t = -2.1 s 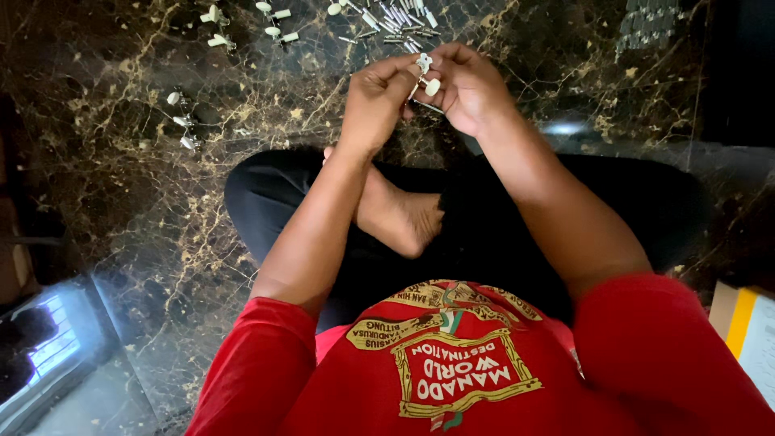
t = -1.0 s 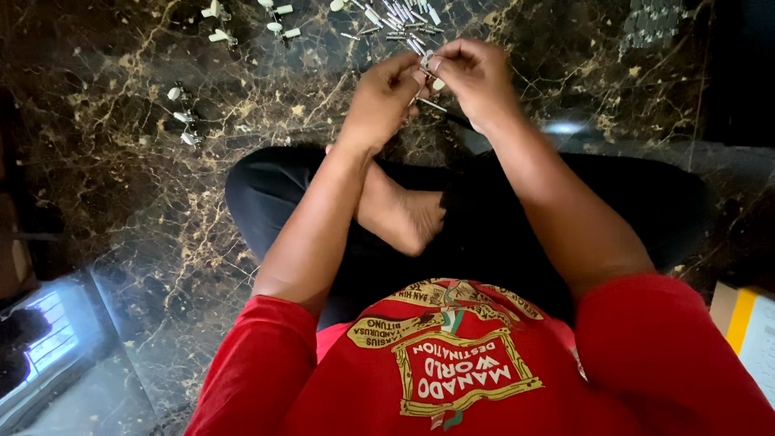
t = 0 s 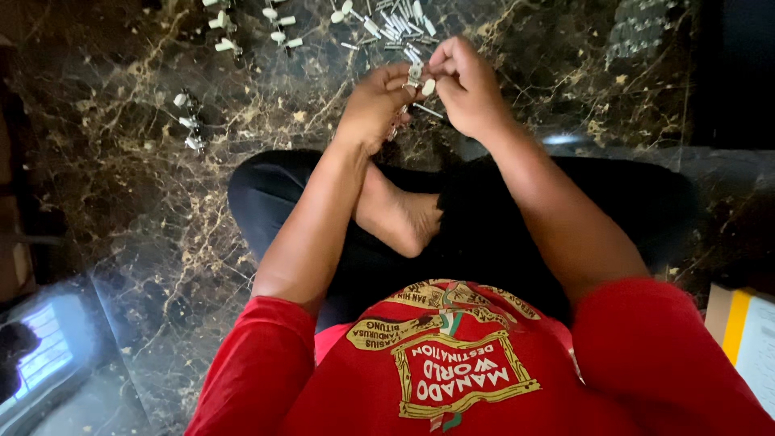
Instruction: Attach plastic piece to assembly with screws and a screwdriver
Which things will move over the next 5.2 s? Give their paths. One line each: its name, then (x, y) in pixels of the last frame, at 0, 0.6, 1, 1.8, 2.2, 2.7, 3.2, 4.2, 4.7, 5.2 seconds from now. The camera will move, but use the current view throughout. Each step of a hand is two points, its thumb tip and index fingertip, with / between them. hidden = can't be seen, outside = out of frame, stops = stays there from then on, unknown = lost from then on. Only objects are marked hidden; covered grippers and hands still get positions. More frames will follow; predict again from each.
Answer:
right hand: (445, 77)/(434, 65) (496, 56)/(493, 48) (474, 52)/(474, 45) (470, 53)/(466, 53) (470, 51)/(464, 51) (463, 54)/(460, 47) (457, 53)/(459, 63) (426, 83)/(423, 79) stops

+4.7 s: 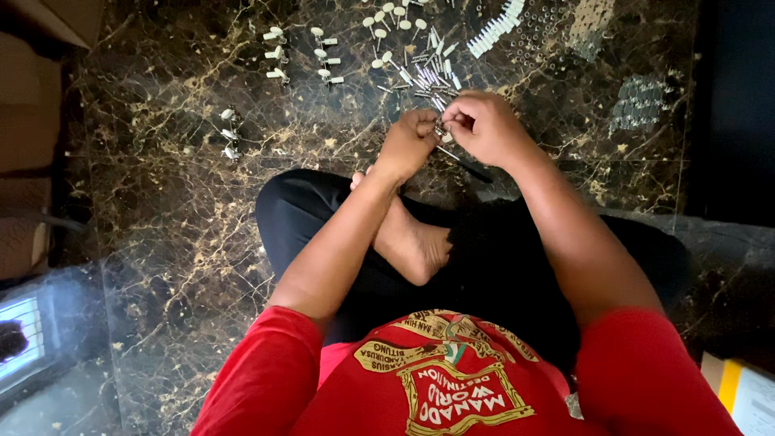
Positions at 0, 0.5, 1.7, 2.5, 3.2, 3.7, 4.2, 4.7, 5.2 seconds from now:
right hand: (449, 125)/(448, 122) (447, 126)/(447, 122) (473, 122)/(472, 116) (448, 120)/(445, 115) (446, 120)/(442, 116) (446, 116)/(442, 115) (445, 122)/(442, 115) (446, 122)/(443, 116) (442, 116)/(442, 119)

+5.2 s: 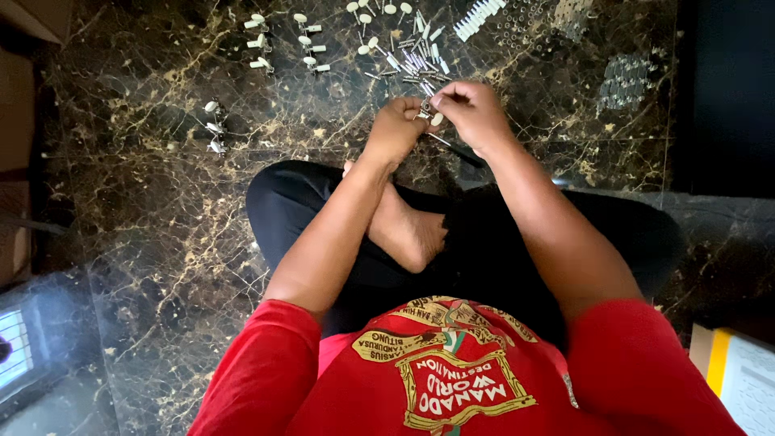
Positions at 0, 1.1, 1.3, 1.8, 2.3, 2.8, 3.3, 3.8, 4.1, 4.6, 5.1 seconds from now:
metal guitar tuner plate assembly with white knob: (424, 114) (423, 114) (422, 111) (410, 105) (411, 105) (411, 105) (412, 106) (411, 107) (413, 102) stops
black-handled screwdriver: (454, 148) (454, 148) (454, 148) (482, 120) (454, 125) (448, 128) (450, 127) (448, 133) (454, 126) (453, 132) (455, 132)
left hand: (426, 122)/(429, 109) (425, 120)/(423, 103) (426, 120)/(422, 101) (414, 112)/(409, 99) (410, 117)/(412, 96) (412, 115)/(413, 95) (407, 121)/(407, 98) (408, 109)/(407, 89) (410, 108)/(403, 85) (404, 108)/(400, 84) (403, 111)/(403, 81)
right hand: (431, 100)/(431, 104) (449, 98)/(442, 95) (464, 120)/(466, 110) (482, 140)/(489, 124) (464, 134)/(459, 111) (460, 136)/(457, 115) (461, 137)/(458, 120) (449, 132)/(465, 137) (461, 129)/(468, 128) (458, 133)/(478, 137) (463, 141)/(475, 124)

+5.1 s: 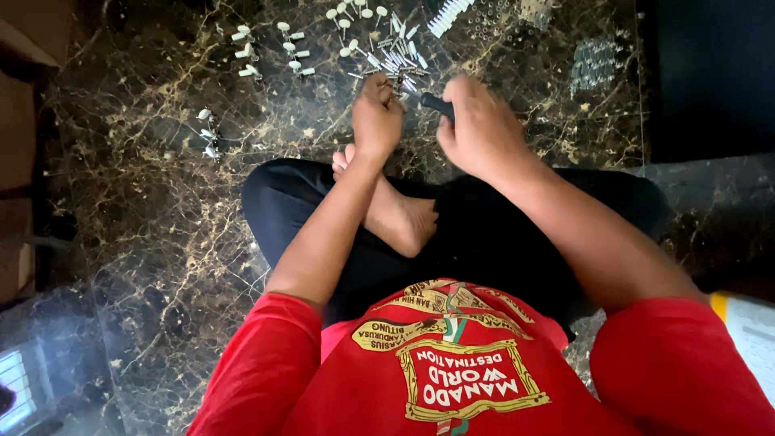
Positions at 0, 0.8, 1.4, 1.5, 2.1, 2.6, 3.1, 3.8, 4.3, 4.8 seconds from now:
metal guitar tuner plate assembly with white knob: (395, 92) (397, 94) (398, 97) (397, 96) (395, 94) (390, 91) (390, 90) (397, 95) (414, 160) (430, 174)
black-handled screwdriver: (430, 101) (431, 94) (434, 93) (432, 96) (430, 98) (426, 104) (426, 107) (432, 105) (447, 170) (465, 182)
left hand: (386, 102)/(383, 75) (388, 101)/(385, 79) (393, 101)/(383, 79) (393, 101)/(384, 78) (388, 99)/(383, 76) (383, 97)/(375, 71) (383, 95)/(373, 69) (391, 100)/(383, 75) (415, 170)/(407, 151) (425, 186)/(421, 168)
right hand: (441, 119)/(451, 101) (449, 104)/(450, 95) (445, 95)/(457, 78) (450, 102)/(457, 95) (438, 104)/(457, 105) (434, 122)/(453, 107) (434, 124)/(451, 108) (443, 112)/(454, 95) (461, 180)/(467, 166) (468, 195)/(491, 188)

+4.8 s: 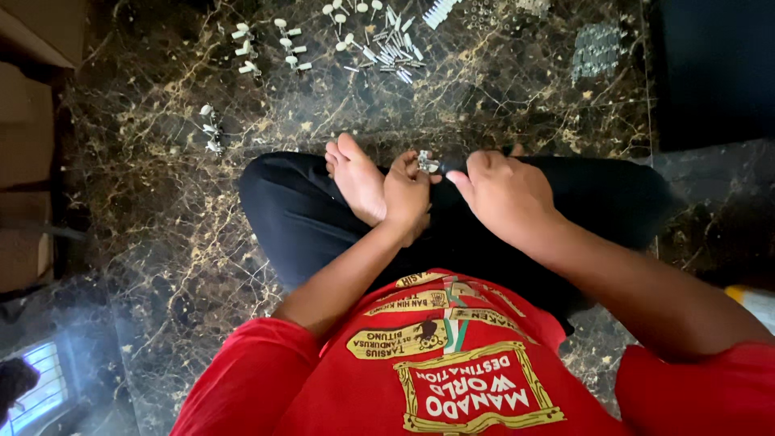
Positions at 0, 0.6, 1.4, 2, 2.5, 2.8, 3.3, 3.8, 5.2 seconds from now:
metal guitar tuner plate assembly with white knob: (425, 163) (429, 162) (422, 160) (423, 161) (423, 164) (423, 163) (400, 124) (399, 113) (395, 96)
black-handled screwdriver: (451, 167) (451, 172) (451, 171) (450, 173) (450, 175) (456, 167) (437, 118) (443, 120) (433, 117)
left hand: (420, 175)/(416, 158) (421, 172)/(417, 154) (423, 169)/(418, 150) (421, 172)/(418, 153) (418, 172)/(415, 156) (422, 170)/(418, 154) (401, 116)/(413, 118) (398, 117)/(409, 115) (399, 113)/(406, 94)
right hand: (454, 180)/(479, 173) (457, 184)/(466, 176) (456, 187)/(462, 183) (454, 186)/(464, 182) (448, 186)/(464, 191) (477, 169)/(480, 156) (459, 118)/(453, 110) (448, 129)/(450, 109) outside

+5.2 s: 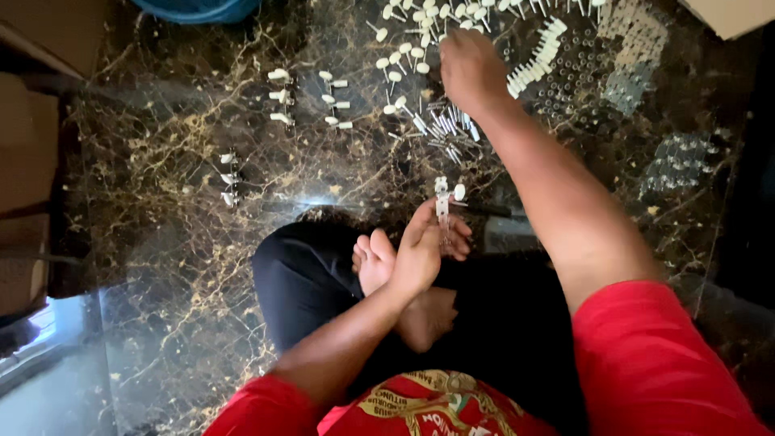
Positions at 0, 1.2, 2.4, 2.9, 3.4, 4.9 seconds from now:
metal guitar tuner plate assembly with white knob: (442, 203) (465, 240) (454, 236) (446, 226) (447, 217) (447, 213)
tuning peg with white oval plastic knob: hidden (468, 285) (454, 276) (459, 245) (460, 236) (456, 234)
left hand: (442, 225)/(454, 203) (451, 259)/(471, 255) (442, 255)/(461, 252) (442, 250)/(457, 241) (442, 244)/(458, 231) (434, 228)/(450, 220)
right hand: (447, 57)/(449, 65) (472, 285)/(462, 280) (463, 276)/(449, 272) (532, 222)/(533, 205) (558, 139)/(546, 142) (495, 154)/(493, 150)

